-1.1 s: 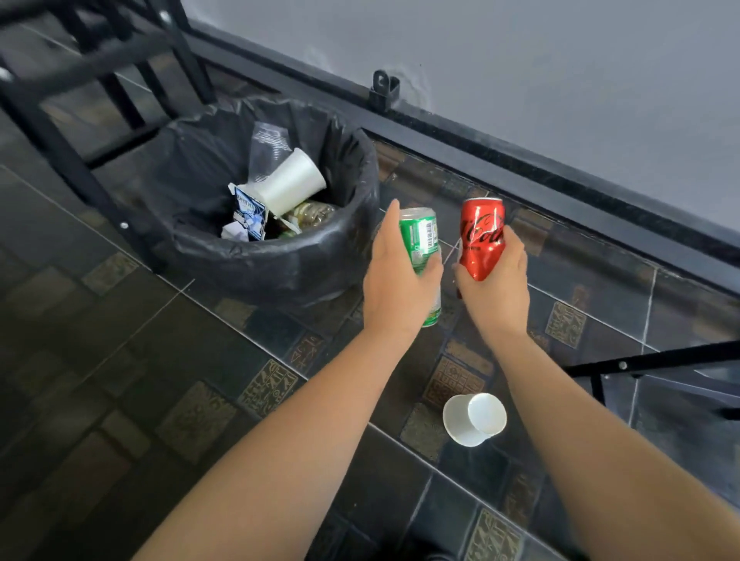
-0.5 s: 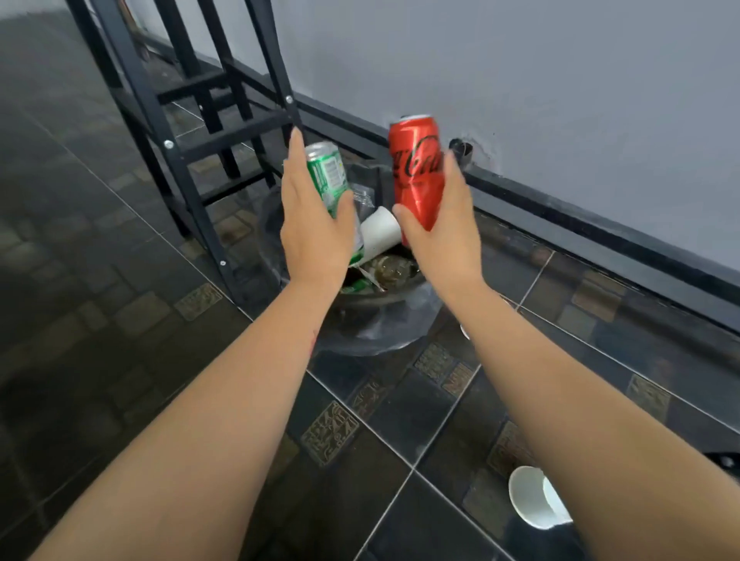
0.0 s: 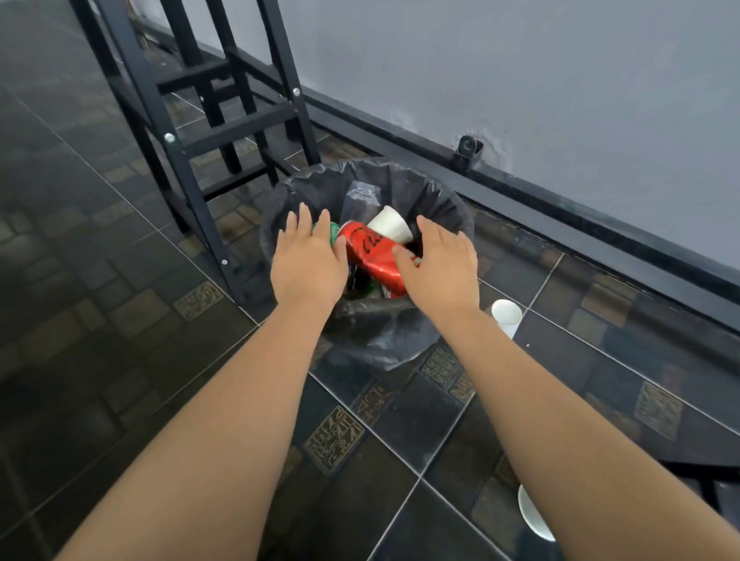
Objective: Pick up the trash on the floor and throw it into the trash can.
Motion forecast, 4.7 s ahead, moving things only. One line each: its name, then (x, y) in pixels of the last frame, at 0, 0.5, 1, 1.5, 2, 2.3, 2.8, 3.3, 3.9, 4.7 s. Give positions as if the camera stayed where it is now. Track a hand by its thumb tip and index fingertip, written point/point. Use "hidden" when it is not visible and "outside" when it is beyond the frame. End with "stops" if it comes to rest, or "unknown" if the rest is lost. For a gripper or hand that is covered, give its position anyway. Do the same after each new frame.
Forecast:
green soda can: (334, 235) (319, 248) (319, 248) (319, 248) (319, 248) (319, 248) (319, 248) (319, 248) (319, 248) (329, 245)
red Coca-Cola can: (376, 256) (364, 269) (364, 269) (364, 269) (364, 269) (364, 269) (364, 269) (364, 269) (364, 269) (402, 280)
white paper cup: (534, 514) (534, 514) (549, 504) (557, 388) (552, 374) (589, 337) (515, 201) (414, 218) (411, 245) (447, 248)
white paper cup: (505, 317) (505, 317) (505, 317) (505, 317) (509, 334) (536, 298) (417, 182) (328, 216) (334, 271) (346, 289)
trash can with black liner: (370, 260) (370, 260) (370, 260) (370, 260) (370, 260) (370, 260) (370, 260) (370, 260) (370, 260) (391, 250)
left hand: (337, 232)/(319, 205) (417, 275)/(399, 252) (541, 379)/(523, 334) (514, 348)/(511, 302) (507, 339)/(516, 314) (539, 318)/(556, 277) (418, 206)/(421, 156) (329, 237)/(312, 196) (303, 228)/(284, 209) (294, 223)/(279, 182)
right hand: (402, 244)/(422, 215) (474, 296)/(486, 261) (550, 525)/(564, 448) (558, 395)/(585, 375) (557, 381)/(575, 348) (589, 346)/(633, 318) (514, 214)/(561, 164) (413, 238)/(440, 198) (452, 211)/(467, 189) (490, 223)/(513, 194)

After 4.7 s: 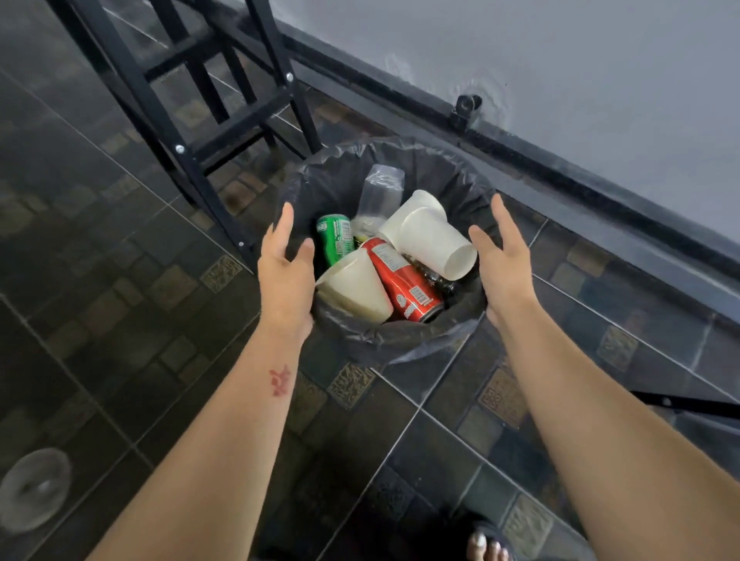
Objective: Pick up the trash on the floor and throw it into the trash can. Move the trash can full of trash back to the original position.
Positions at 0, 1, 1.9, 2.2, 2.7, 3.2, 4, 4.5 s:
green soda can: (336, 239) hidden hidden hidden hidden hidden outside outside
red Coca-Cola can: (401, 280) hidden hidden hidden hidden hidden outside outside
white paper cup: (439, 245) hidden hidden hidden hidden hidden outside outside
white paper cup: (355, 287) hidden hidden hidden hidden hidden outside outside
trash can with black liner: (391, 252) hidden hidden hidden hidden hidden outside outside

